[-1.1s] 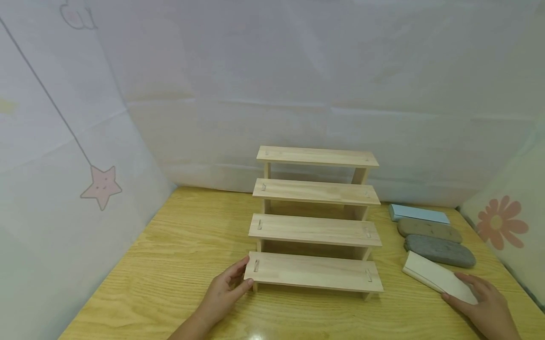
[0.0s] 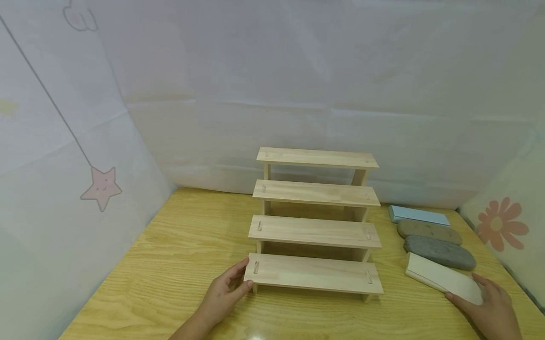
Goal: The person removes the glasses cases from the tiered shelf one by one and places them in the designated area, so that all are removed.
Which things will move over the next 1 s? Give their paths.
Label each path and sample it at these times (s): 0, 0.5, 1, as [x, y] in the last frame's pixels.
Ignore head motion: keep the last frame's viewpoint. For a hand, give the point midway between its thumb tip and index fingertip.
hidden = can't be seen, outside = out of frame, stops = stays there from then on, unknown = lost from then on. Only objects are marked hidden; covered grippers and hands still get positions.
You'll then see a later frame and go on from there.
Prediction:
right hand: [456, 281] [466, 284] [471, 286]

